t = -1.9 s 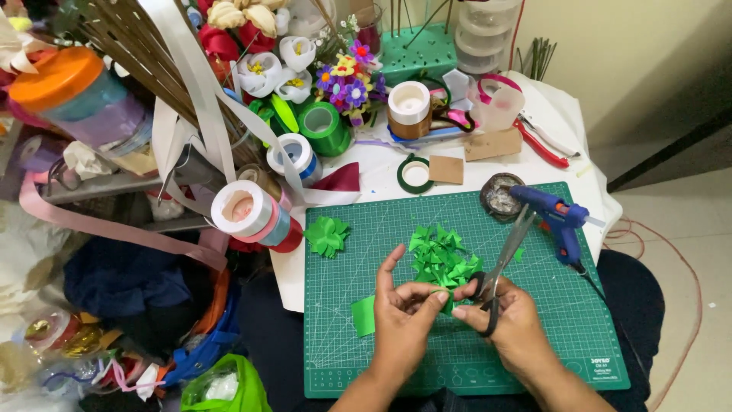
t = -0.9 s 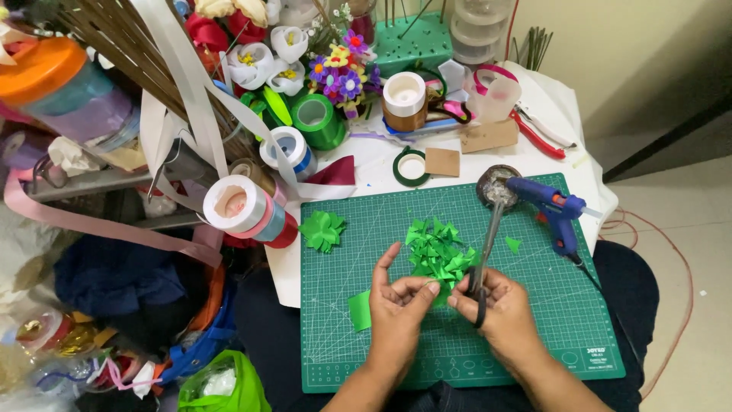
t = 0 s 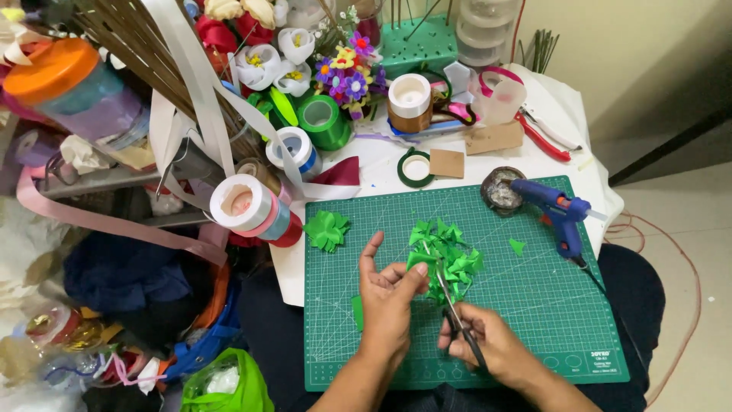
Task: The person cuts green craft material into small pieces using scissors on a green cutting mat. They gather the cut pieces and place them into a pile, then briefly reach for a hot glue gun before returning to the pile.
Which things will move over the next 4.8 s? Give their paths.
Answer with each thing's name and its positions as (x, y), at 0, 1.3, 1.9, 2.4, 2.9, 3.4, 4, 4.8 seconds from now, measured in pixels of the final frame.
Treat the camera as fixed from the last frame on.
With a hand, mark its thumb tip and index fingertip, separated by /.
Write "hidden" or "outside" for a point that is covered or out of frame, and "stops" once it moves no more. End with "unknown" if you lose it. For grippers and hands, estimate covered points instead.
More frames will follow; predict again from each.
left hand: (421, 267)/(383, 236) (423, 269)/(382, 240) (418, 268)/(381, 232) (421, 268)/(377, 234) (421, 269)/(376, 229) (419, 268)/(372, 228) (424, 273)/(380, 223) (422, 273)/(385, 218)
right hand: (444, 346)/(445, 332) (440, 343)/(449, 342) (437, 343)/(451, 343) (437, 346)/(450, 343) (441, 346)/(457, 345) (442, 342)/(459, 343) (443, 344)/(456, 343) (444, 342)/(469, 342)

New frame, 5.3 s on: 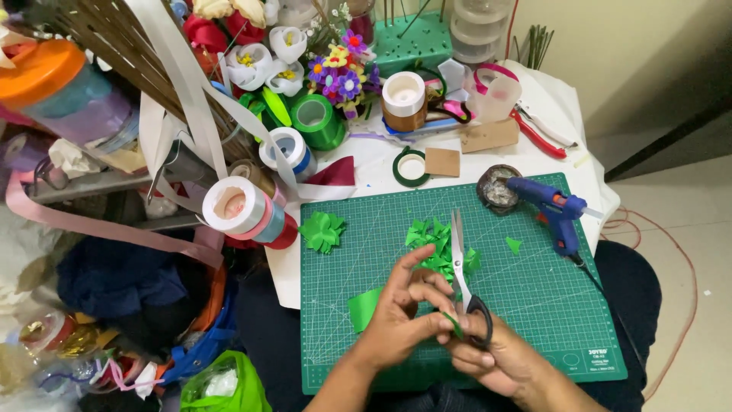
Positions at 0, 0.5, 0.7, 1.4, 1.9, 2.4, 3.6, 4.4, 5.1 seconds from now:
black-handled scissors: (463, 286) (505, 274) (506, 284) (447, 307) stops
green ribbon piece: (452, 323) (452, 304) (452, 296) (415, 260) (420, 265) (419, 265) (416, 264) (425, 271) (418, 275)
left hand: (454, 319)/(433, 245) (452, 333)/(414, 243) (454, 311)/(407, 244) (413, 263)/(367, 230) (420, 268)/(373, 237) (421, 269)/(373, 235) (415, 268)/(375, 233) (426, 274)/(384, 225) (418, 273)/(391, 214)
right hand: (456, 317)/(445, 323) (461, 308)/(469, 300) (462, 304)/(475, 298) (440, 353)/(439, 330) (437, 346)/(444, 333) (439, 344)/(449, 336) (440, 342)/(457, 341) (448, 346)/(458, 341) (449, 346)/(471, 344)

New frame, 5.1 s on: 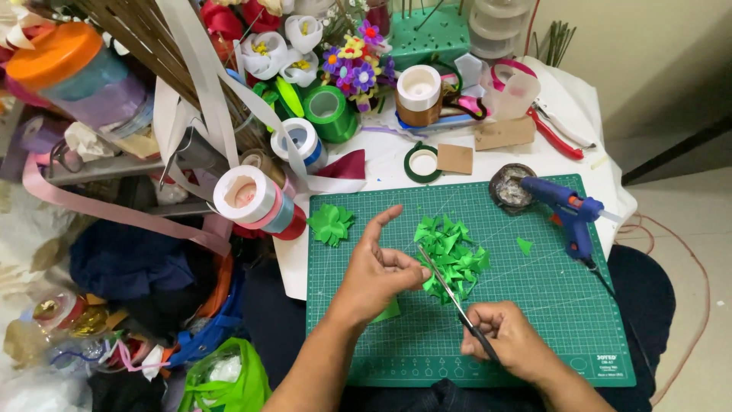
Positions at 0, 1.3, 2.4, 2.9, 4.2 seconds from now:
black-handled scissors: (459, 307) (509, 275) (512, 269) (513, 265) (504, 271)
green ribbon piece: (427, 272) (457, 291) (448, 286) (333, 230) (331, 224)
left hand: (427, 270)/(401, 210) (455, 288)/(457, 277) (446, 287)/(436, 260) (330, 238)/(321, 233) (402, 300)/(391, 296)
right hand: (455, 344)/(477, 344) (469, 303)/(478, 288) (469, 298)/(481, 292) (474, 295)/(484, 288) (467, 304)/(477, 291)

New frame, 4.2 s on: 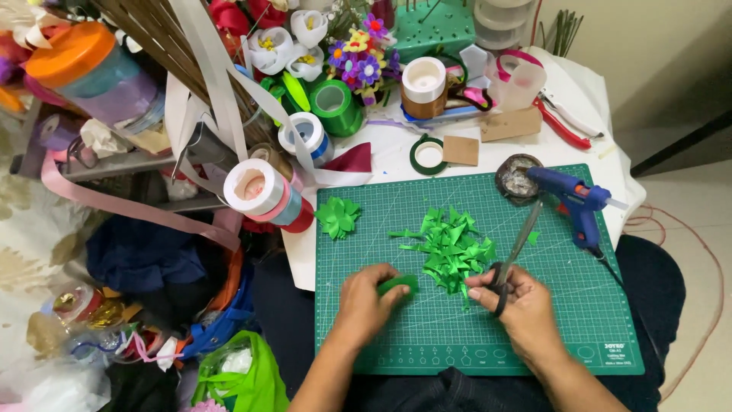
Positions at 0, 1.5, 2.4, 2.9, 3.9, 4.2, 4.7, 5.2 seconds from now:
black-handled scissors: (510, 261) (528, 286) (514, 291) (503, 262) (517, 275) (490, 339) (482, 344) (477, 347)
green ribbon piece: (397, 286) (472, 284) (452, 278) (471, 298) (469, 307) (463, 300) stops
left hand: (408, 290)/(398, 287) (461, 288)/(441, 265) (449, 282)/(426, 254) (466, 300)/(441, 259) (463, 305)/(444, 261) (455, 292)/(433, 249) (450, 293)/(428, 245) (448, 292)/(427, 246)
right hand: (472, 294)/(482, 281) (490, 281)/(503, 276) (468, 298)/(483, 286) (468, 297)/(481, 287) (473, 296)/(488, 284) (469, 308)/(482, 303) (464, 314)/(473, 309) (463, 316)/(469, 312)

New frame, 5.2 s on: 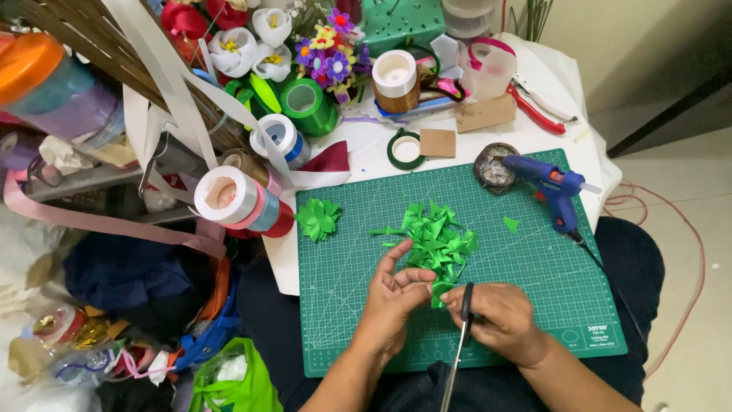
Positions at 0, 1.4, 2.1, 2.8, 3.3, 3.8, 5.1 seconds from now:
black-handled scissors: (461, 342) (488, 263) (461, 300) (459, 302) (458, 300) (477, 254) (432, 322)
green ribbon piece: (439, 294) (447, 290) (426, 281) (433, 282) (432, 280) (437, 280) (437, 274)
left hand: (431, 288)/(409, 243) (450, 301)/(438, 260) (424, 266)/(427, 269) (432, 265)/(434, 271) (429, 264)/(432, 269) (431, 266)/(433, 266) (435, 277)/(404, 235)
right hand: (446, 312)/(452, 308) (454, 292)/(464, 282) (456, 342)/(452, 321) (453, 338)/(461, 335) (451, 335)/(467, 334) (444, 296)/(454, 279) (451, 295)/(450, 286)

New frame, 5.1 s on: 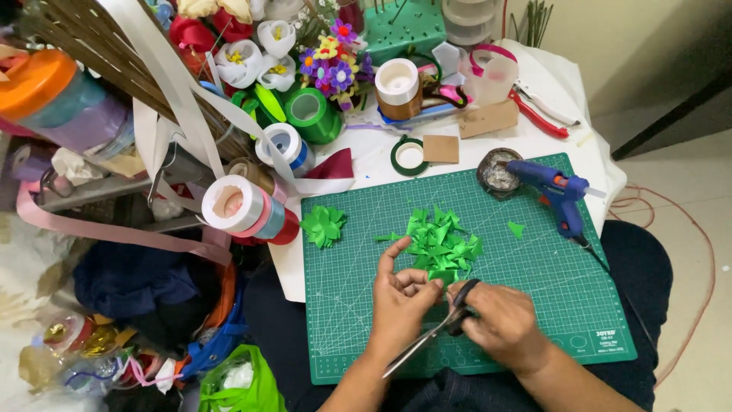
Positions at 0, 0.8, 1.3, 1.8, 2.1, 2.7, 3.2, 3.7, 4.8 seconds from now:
black-handled scissors: (438, 327) (502, 259) (500, 260) (443, 302) (444, 298) (442, 296) (440, 297) (439, 297) (464, 310)
green ribbon piece: (443, 279) (449, 280) (447, 277) (404, 257) (407, 258) (405, 258) (401, 261) (401, 259) (423, 275)
left hand: (440, 282)/(409, 240) (450, 288)/(420, 247) (449, 283)/(414, 246) (411, 262)/(364, 225) (416, 265)/(372, 227) (414, 265)/(369, 225) (409, 268)/(370, 224) (404, 264)/(363, 228) (426, 281)/(402, 224)
right hand: (457, 300)/(455, 291) (460, 292)/(471, 280) (459, 288)/(470, 279) (440, 343)/(436, 322) (439, 340)/(441, 325) (437, 335)/(450, 330) (436, 338)/(455, 334) (438, 338)/(458, 335) (468, 353)/(493, 350)

